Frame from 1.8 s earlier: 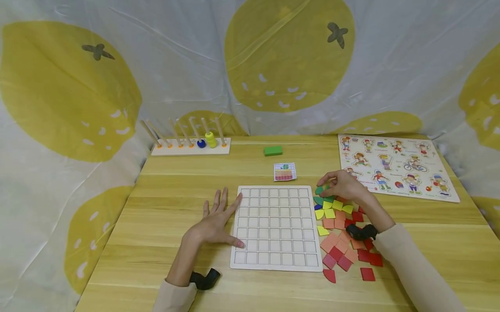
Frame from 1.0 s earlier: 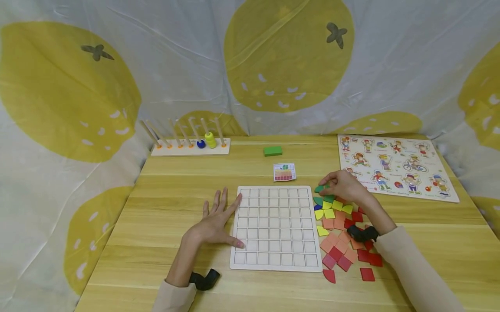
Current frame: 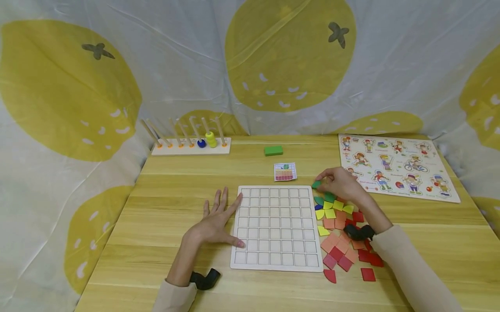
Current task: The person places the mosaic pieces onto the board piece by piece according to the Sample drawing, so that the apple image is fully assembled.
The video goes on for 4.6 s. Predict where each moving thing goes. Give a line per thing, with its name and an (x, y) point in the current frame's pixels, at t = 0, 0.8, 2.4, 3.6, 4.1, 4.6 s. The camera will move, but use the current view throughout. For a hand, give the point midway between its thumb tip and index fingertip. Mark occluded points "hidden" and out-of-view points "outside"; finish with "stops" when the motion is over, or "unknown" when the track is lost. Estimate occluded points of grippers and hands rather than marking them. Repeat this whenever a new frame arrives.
green square tile: hidden hidden (329, 189) (324, 181) (323, 181) (288, 190)
right hand: (312, 186) (313, 199) (325, 190) (322, 185) (318, 184) (285, 191)

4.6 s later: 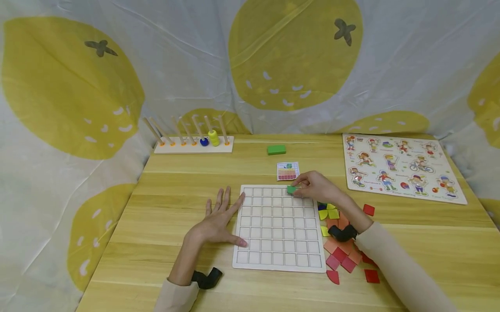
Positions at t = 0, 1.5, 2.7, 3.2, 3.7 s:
green quarter-circle tile: hidden hidden (320, 186) (321, 185) (286, 188)
right hand: (288, 191) (308, 186) (315, 187) (316, 186) (283, 189)

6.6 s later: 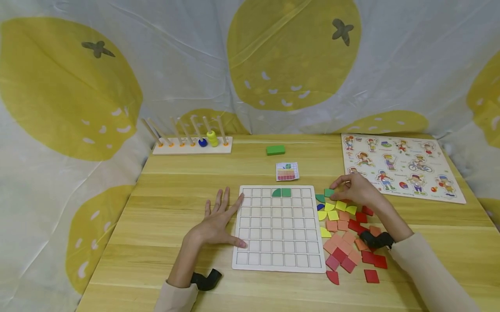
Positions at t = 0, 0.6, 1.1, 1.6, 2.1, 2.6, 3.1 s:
green square tile: (329, 192) (323, 187) (282, 198) (279, 201) stops
right hand: (326, 195) (320, 190) (280, 200) (275, 203) (273, 203) (310, 195) (317, 195)

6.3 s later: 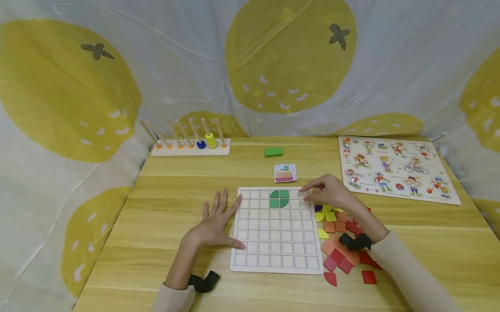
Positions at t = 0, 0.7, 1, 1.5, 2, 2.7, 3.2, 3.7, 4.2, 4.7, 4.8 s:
small dark blue tile: (319, 208) (318, 208) (318, 207) (317, 207) (319, 201) (284, 206) stops
right hand: (298, 197) (316, 209) (315, 209) (313, 208) (315, 204) (281, 207) stops

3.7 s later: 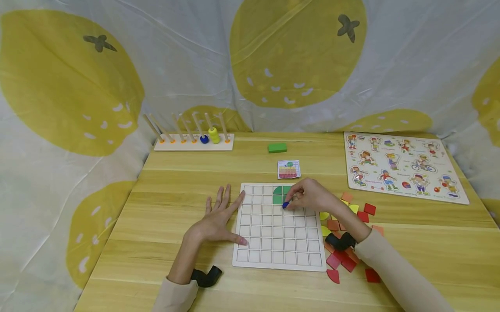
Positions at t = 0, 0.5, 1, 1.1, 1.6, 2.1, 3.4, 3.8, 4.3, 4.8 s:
small dark blue tile: (285, 205) (289, 202) (288, 202) (288, 202) (284, 202) (278, 199) (265, 198) stops
right hand: (282, 207) (285, 204) (283, 205) (283, 205) (280, 205) (274, 201) (260, 200) stops

